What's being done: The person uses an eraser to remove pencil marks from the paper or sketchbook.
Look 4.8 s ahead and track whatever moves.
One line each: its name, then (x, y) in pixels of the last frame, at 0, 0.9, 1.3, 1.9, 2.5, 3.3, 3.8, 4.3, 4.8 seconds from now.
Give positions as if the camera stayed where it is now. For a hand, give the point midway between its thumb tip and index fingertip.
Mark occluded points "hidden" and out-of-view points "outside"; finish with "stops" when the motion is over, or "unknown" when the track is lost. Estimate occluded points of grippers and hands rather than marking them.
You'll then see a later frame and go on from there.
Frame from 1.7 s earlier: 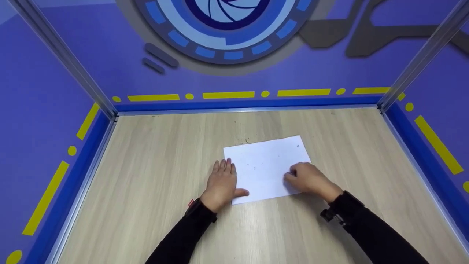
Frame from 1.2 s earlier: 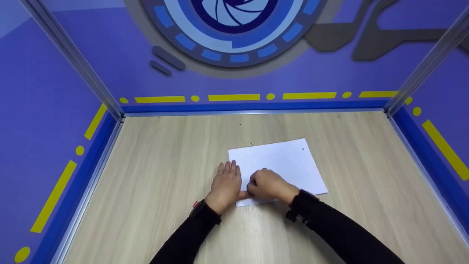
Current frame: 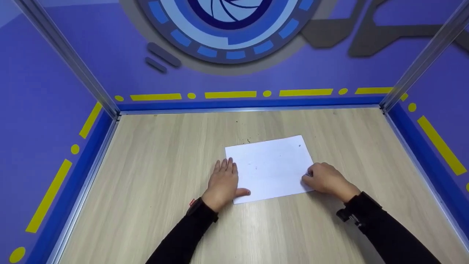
small dark eraser: (309, 174) (249, 167) (261, 167) (311, 168) (300, 164) (254, 161) (291, 159) (304, 158) (284, 162)
right hand: (310, 183) (253, 175) (265, 175) (314, 174) (302, 170) (256, 169) (293, 166) (305, 166) (286, 168)

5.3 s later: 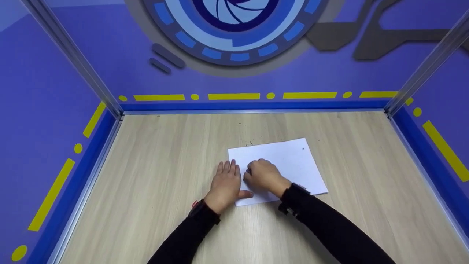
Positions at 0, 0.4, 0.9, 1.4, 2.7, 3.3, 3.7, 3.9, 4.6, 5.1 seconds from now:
small dark eraser: (249, 170) (274, 167) (310, 168) (294, 167) (302, 159) (306, 158) (284, 155) (264, 154) (263, 153) (306, 153)
right hand: (251, 178) (278, 175) (312, 175) (296, 173) (304, 167) (307, 166) (286, 162) (266, 161) (266, 160) (306, 157)

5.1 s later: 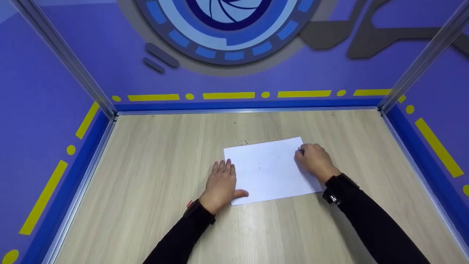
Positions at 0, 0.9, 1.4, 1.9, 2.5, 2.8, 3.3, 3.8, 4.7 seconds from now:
small dark eraser: (301, 151) (261, 172) (248, 175) (292, 171) (300, 172) (270, 177) (260, 180) (294, 175) (312, 166)
right hand: (301, 156) (262, 179) (251, 183) (294, 178) (301, 180) (274, 183) (263, 187) (296, 182) (314, 173)

